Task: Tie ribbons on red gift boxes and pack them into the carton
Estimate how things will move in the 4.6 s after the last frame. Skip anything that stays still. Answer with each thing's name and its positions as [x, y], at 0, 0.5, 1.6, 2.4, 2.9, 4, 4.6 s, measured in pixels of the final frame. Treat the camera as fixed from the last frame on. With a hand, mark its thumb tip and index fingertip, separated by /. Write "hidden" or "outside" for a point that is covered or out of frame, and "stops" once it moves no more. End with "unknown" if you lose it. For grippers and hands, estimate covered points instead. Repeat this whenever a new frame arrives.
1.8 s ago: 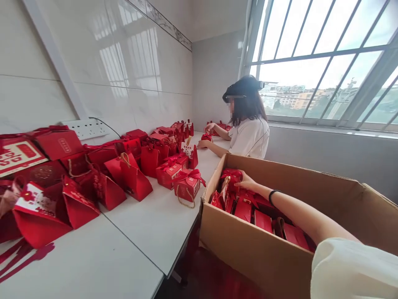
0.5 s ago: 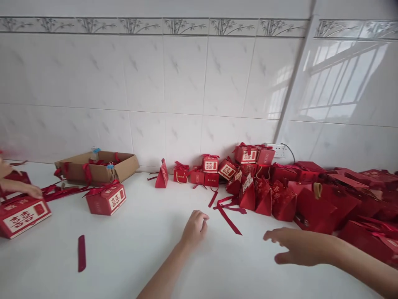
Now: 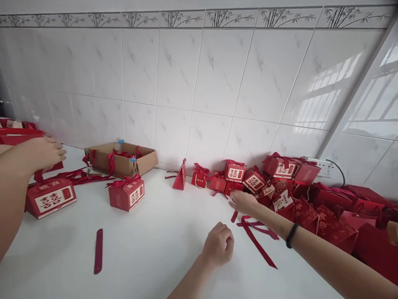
red hexagonal gift box with cream label and bow: [234, 171] [233, 171] [248, 254] [257, 265] [257, 266] [257, 259] [256, 258]
left hand: [227, 239]/[229, 245] [229, 244]/[225, 247] [220, 213]/[223, 223] [244, 240]/[228, 249] [247, 236]/[236, 248] [249, 236]/[235, 248] [245, 232]/[231, 245]
right hand: [232, 201]/[231, 197] [227, 168]/[241, 164] [276, 237]/[270, 240] [271, 240]/[275, 254] [274, 246]/[282, 263] [276, 243]/[285, 264] [275, 241]/[285, 264]

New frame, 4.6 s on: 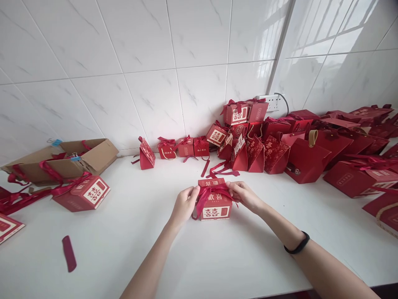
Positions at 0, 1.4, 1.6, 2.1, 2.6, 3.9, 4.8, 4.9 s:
left hand: [201, 186]/[193, 199] [203, 187]/[197, 196] [208, 192]/[199, 191] [208, 199]/[199, 182] [205, 192]/[201, 180] [199, 187]/[192, 199] [202, 190]/[195, 202] [202, 190]/[195, 201]
right hand: [225, 182]/[235, 195] [224, 183]/[232, 195] [222, 189]/[231, 196] [224, 194]/[233, 194] [226, 183]/[234, 195] [225, 182]/[233, 193] stops

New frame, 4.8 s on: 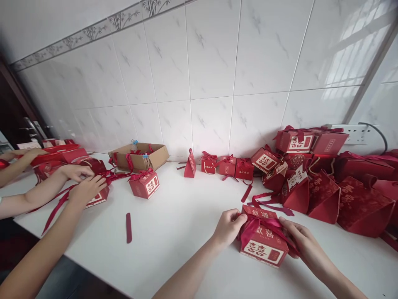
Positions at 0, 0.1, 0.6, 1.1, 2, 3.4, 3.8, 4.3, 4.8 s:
red hexagonal gift box with cream label and bow: [262, 237] [263, 237] [261, 230] [262, 232] [262, 224] [260, 212] [270, 211] [267, 214] [257, 210]
left hand: [248, 215]/[237, 224] [248, 214]/[237, 223] [246, 211]/[234, 220] [245, 212]/[233, 220] [254, 225]/[246, 199] [258, 236]/[240, 196] [262, 236]/[246, 197] [238, 229]/[236, 196] [247, 216]/[242, 197]
right hand: [276, 215]/[286, 238] [275, 216]/[282, 237] [276, 213]/[284, 233] [279, 213]/[289, 235] [274, 249]/[271, 202] [261, 229]/[275, 203] [295, 209]/[259, 210] [267, 240]/[291, 200] [257, 241]/[278, 206]

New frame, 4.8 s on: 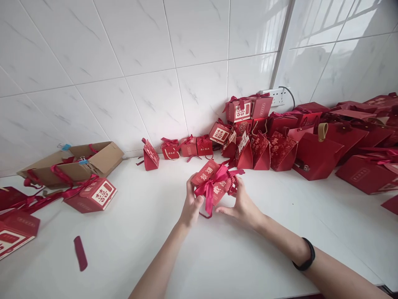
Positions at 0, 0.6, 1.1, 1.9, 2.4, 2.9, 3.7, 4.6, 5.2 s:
red hexagonal gift box with cream label and bow: [212, 184] [211, 193] [211, 196] [215, 201] stops
left hand: [202, 194]/[200, 176] [207, 193]/[200, 180] [209, 197]/[202, 178] [218, 198]/[205, 182] [216, 194]/[201, 180] [215, 193]/[201, 180] [216, 194]/[203, 181] [202, 195]/[194, 202] [198, 199]/[194, 203]
right hand: [216, 209]/[228, 174] [235, 179]/[235, 180] [224, 189]/[230, 196] [226, 183]/[230, 193] [231, 204]/[237, 211] [238, 217]/[240, 221] [228, 205]/[224, 178] [224, 216]/[221, 174] [225, 216]/[219, 175]

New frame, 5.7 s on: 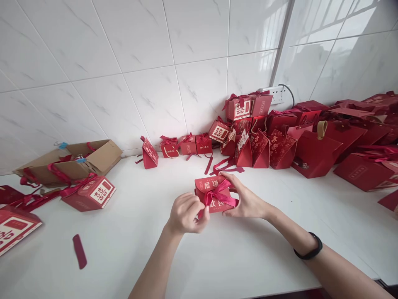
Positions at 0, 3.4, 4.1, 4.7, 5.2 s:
left hand: [204, 207]/[196, 218] [201, 208]/[194, 215] [194, 195]/[188, 201] [195, 196]/[190, 200] unknown

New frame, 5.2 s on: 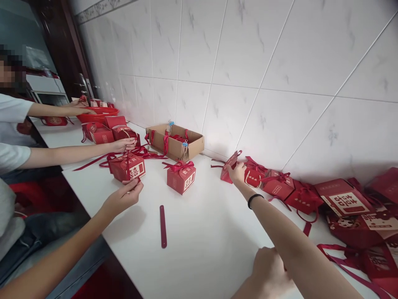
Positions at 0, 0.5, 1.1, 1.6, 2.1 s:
small red gift box with cream label and bow: [278, 186] [278, 186] [277, 185] [275, 201] [298, 287]
right hand: [228, 166]/[236, 164] [228, 167]/[231, 166] [272, 176]/[282, 177] [271, 207]/[274, 195] outside/[314, 272]

